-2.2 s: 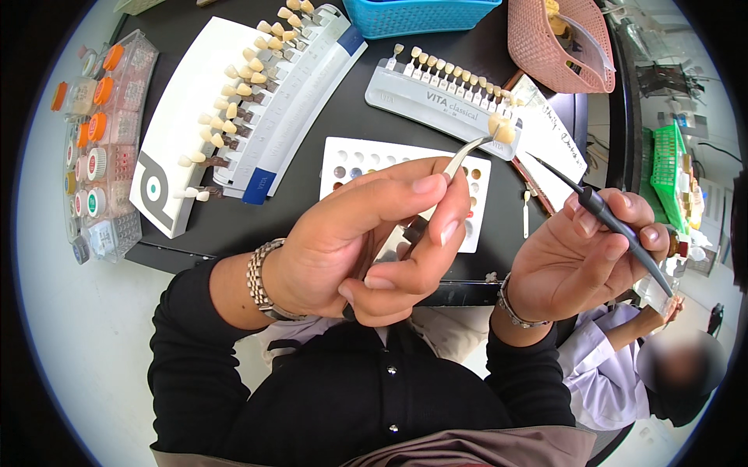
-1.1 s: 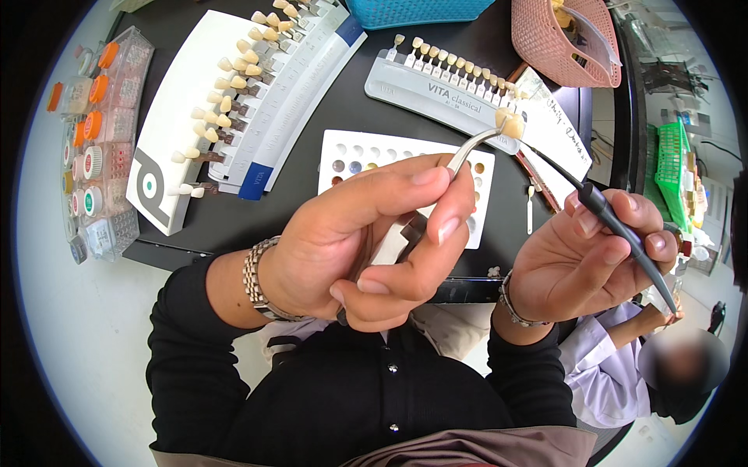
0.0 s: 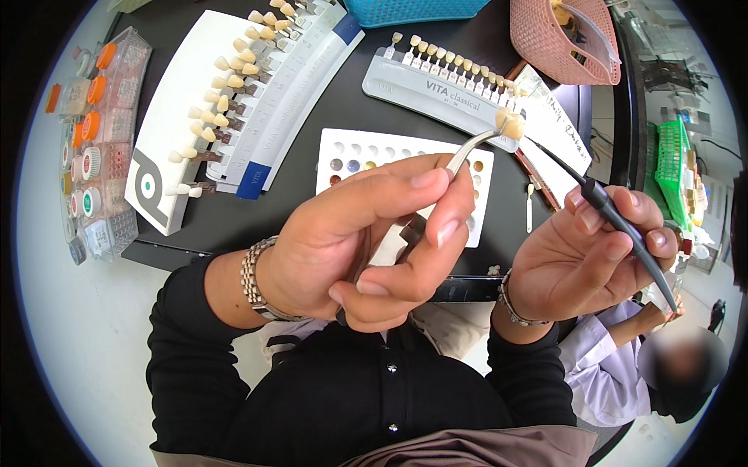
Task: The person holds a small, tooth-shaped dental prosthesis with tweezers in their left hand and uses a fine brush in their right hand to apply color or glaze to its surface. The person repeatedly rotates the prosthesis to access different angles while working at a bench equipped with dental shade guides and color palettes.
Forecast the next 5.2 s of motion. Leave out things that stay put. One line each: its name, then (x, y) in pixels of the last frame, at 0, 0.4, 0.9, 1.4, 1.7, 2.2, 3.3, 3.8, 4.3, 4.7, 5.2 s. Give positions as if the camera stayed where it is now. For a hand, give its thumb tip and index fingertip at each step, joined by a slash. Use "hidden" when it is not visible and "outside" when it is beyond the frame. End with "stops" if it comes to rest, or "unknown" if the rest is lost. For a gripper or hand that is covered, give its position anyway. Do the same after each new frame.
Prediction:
tooth-shaped dental crown: (510, 124) (510, 123) (511, 123) (511, 124) (511, 124) (504, 129) (519, 133) (522, 131) (512, 132) (502, 127) (473, 72)
curved metal tweezers: (415, 222) (414, 221) (415, 222) (416, 222) (417, 221) (411, 222) (423, 226) (424, 224) (414, 230) (418, 221) (406, 187)
fine black-handled brush: (610, 211) (611, 213) (609, 213) (611, 211) (607, 209) (608, 220) (605, 239) (611, 234) (606, 228) (607, 227) (557, 165)
right hand: (630, 258)/(660, 232) (629, 257)/(661, 230) (625, 253)/(660, 230) (629, 253)/(661, 229) (626, 251)/(660, 228) (626, 240)/(652, 232) (615, 262)/(651, 254) (626, 254)/(651, 250) (620, 249)/(647, 245) (613, 241)/(643, 238) (514, 166)/(539, 130)

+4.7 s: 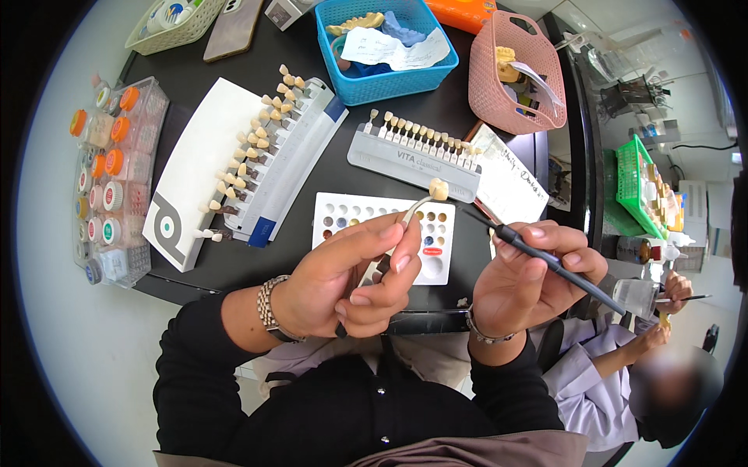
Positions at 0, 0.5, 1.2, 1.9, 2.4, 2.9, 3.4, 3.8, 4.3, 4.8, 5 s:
tooth-shaped dental crown: (438, 189) (413, 154) (418, 174) (444, 211) (437, 203) (372, 137) (387, 145) (436, 206) (446, 221) (448, 231) (447, 230)
curved metal tweezers: (381, 259) (371, 236) (380, 237) (396, 261) (392, 256) (348, 229) (361, 220) (382, 266) (421, 231) (421, 240) (421, 238)
fine black-handled brush: (535, 251) (499, 209) (482, 215) (545, 210) (550, 245) (470, 215) (475, 214) (557, 241) (541, 259) (533, 264) (530, 261)
left hand: (392, 218)/(394, 263) (367, 187)/(388, 239) (378, 200)/(388, 253) (403, 227)/(405, 278) (398, 218)/(396, 272) (350, 169)/(370, 223) (355, 173)/(369, 223) (395, 221)/(384, 271) (404, 235)/(394, 286) (403, 243)/(393, 293) (402, 241)/(392, 292)
right hand: (539, 260)/(573, 254) (464, 216)/(481, 184) (446, 221)/(465, 195) (559, 215)/(566, 201) (566, 252)/(580, 238) (445, 224)/(462, 191) (446, 224)/(464, 193) (575, 252)/(590, 232) (556, 278)/(580, 258) (549, 275)/(574, 259) (545, 273)/(571, 257)

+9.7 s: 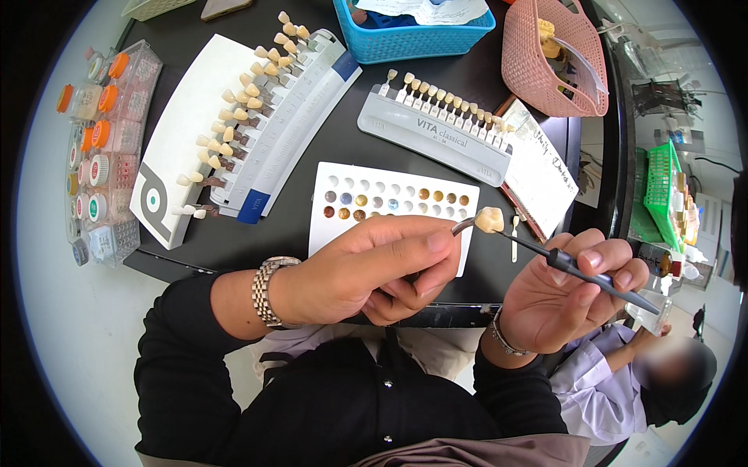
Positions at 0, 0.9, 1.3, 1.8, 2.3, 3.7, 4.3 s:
tooth-shaped dental crown: (490, 219) (488, 219) (486, 219) (409, 114) (426, 121) (485, 224) (485, 226)
curved metal tweezers: (459, 226) (460, 226) (458, 227) (380, 207) (400, 168) (451, 236) (452, 238)
fine black-handled brush: (580, 272) (581, 271) (579, 271) (526, 212) (508, 206) (585, 268) (582, 268)
left hand: (437, 233)/(416, 289) (438, 232)/(417, 289) (438, 231)/(416, 288) (380, 158)/(396, 178) (408, 167)/(406, 168) (449, 253)/(432, 301) (447, 254)/(430, 301)
right hand: (602, 289)/(622, 274) (604, 292)/(624, 276) (600, 287)/(622, 274) (490, 217)/(515, 198) (469, 216)/(488, 195) (598, 279)/(622, 262) (595, 275)/(623, 265)

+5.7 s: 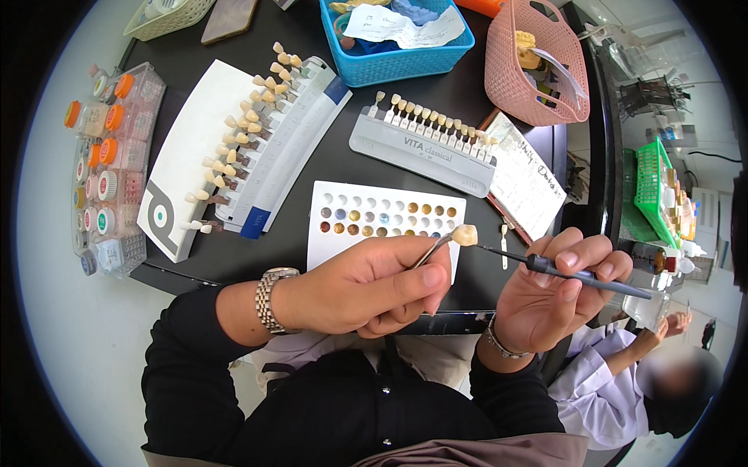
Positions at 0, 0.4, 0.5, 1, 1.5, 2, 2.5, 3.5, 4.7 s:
tooth-shaped dental crown: (465, 235) (462, 238) (461, 238) (462, 227) (463, 238) (460, 239) (461, 249) (460, 250) (458, 273)
curved metal tweezers: (427, 255) (423, 258) (422, 259) (424, 245) (435, 244) (434, 245) (435, 252) (435, 253) (439, 265)
fine black-handled brush: hidden (560, 273) (563, 276) (582, 268) (572, 271) (558, 290) (559, 299) (556, 297) (590, 272)

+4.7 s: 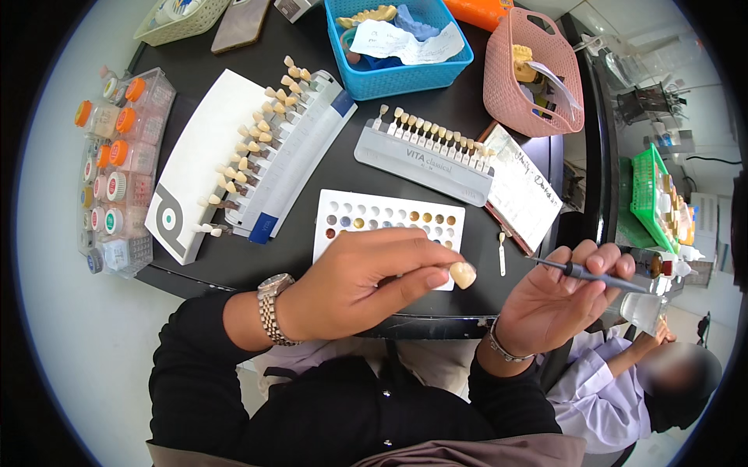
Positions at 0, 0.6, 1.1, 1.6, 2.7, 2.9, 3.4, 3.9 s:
tooth-shaped dental crown: (463, 274) (474, 285) (472, 292) (474, 296) stops
curved metal tweezers: (445, 266) (451, 271) (450, 279) (452, 283) stops
fine black-handled brush: (588, 274) (577, 310) (565, 300) stops
left hand: (442, 274)/(460, 265) (416, 277)/(454, 246) (420, 285)/(449, 260) (420, 287)/(452, 262) stops
right hand: (607, 290)/(629, 255) (608, 326)/(649, 265) (598, 324)/(651, 256) (598, 322)/(647, 258) (592, 323)/(646, 259) stops

